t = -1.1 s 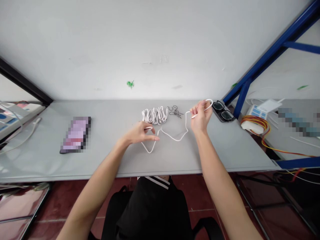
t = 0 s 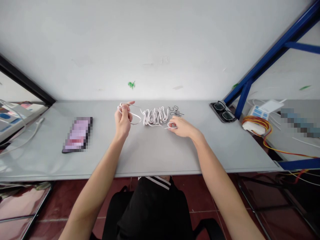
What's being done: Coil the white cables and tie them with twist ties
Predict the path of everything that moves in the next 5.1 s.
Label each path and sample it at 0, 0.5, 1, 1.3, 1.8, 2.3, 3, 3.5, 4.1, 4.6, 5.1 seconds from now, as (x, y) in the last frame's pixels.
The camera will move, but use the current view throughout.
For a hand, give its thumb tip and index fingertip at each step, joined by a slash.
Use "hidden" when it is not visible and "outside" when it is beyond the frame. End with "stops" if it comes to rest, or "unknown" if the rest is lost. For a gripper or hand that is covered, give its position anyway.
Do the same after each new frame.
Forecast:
white cable: (147, 119) (172, 112) (174, 119) (171, 120) (157, 122) (162, 117) (165, 118) (172, 121) (159, 119) (160, 116) (164, 120)
left hand: (124, 102)/(129, 113) (150, 116)/(149, 122) (148, 113)/(149, 120) (152, 116)/(151, 123) (149, 112)/(150, 116) (156, 119)/(155, 127) (159, 121)/(154, 133) (161, 141)/(159, 137) (152, 114)/(156, 118) (159, 119)/(164, 115) (161, 122)/(161, 112)
right hand: (170, 128)/(173, 128) (175, 114)/(181, 117) (177, 106)/(181, 108) (183, 101)/(182, 107) (158, 126)/(162, 124) unknown

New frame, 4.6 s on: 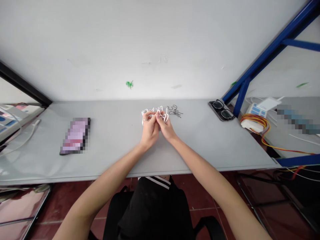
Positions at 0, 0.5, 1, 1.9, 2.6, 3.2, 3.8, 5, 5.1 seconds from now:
white cable: (159, 116) (163, 119) (160, 121) (159, 128) (157, 124) stops
black twist tie: hidden hidden hidden hidden hidden (180, 115) (179, 111) (177, 110) (176, 108)
left hand: (158, 119)/(163, 114) (160, 122)/(160, 112) (161, 126)/(164, 121) (163, 132)/(158, 134) (158, 130)/(152, 131) stops
right hand: (157, 114)/(157, 117) (165, 110)/(163, 116) unknown

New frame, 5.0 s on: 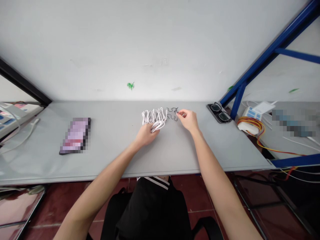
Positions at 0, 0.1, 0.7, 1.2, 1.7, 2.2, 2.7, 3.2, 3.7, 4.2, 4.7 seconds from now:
white cable: (158, 125) (157, 124) (155, 124) (154, 125) (152, 124) (155, 121) (154, 121) (156, 119) stops
black twist tie: (177, 112) (176, 110) (157, 123) (157, 123) (155, 125) (157, 124) stops
left hand: (157, 131)/(152, 132) (157, 130)/(151, 132) (160, 127)/(152, 132) (158, 120)/(152, 131) (151, 118)/(150, 129) (154, 118)/(151, 129) (154, 117)/(152, 125) (157, 118)/(153, 126) (158, 119)/(154, 125) (154, 115)/(151, 126) (156, 118)/(151, 127)
right hand: (177, 114)/(177, 115) (176, 113)/(176, 113) (158, 123)/(156, 127) (159, 125)/(156, 128) (156, 128)/(152, 124) (159, 121)/(159, 129) (156, 124)/(156, 128) (158, 123)/(158, 128) (157, 122)/(160, 127) (157, 124)/(157, 128) (157, 121)/(158, 126)

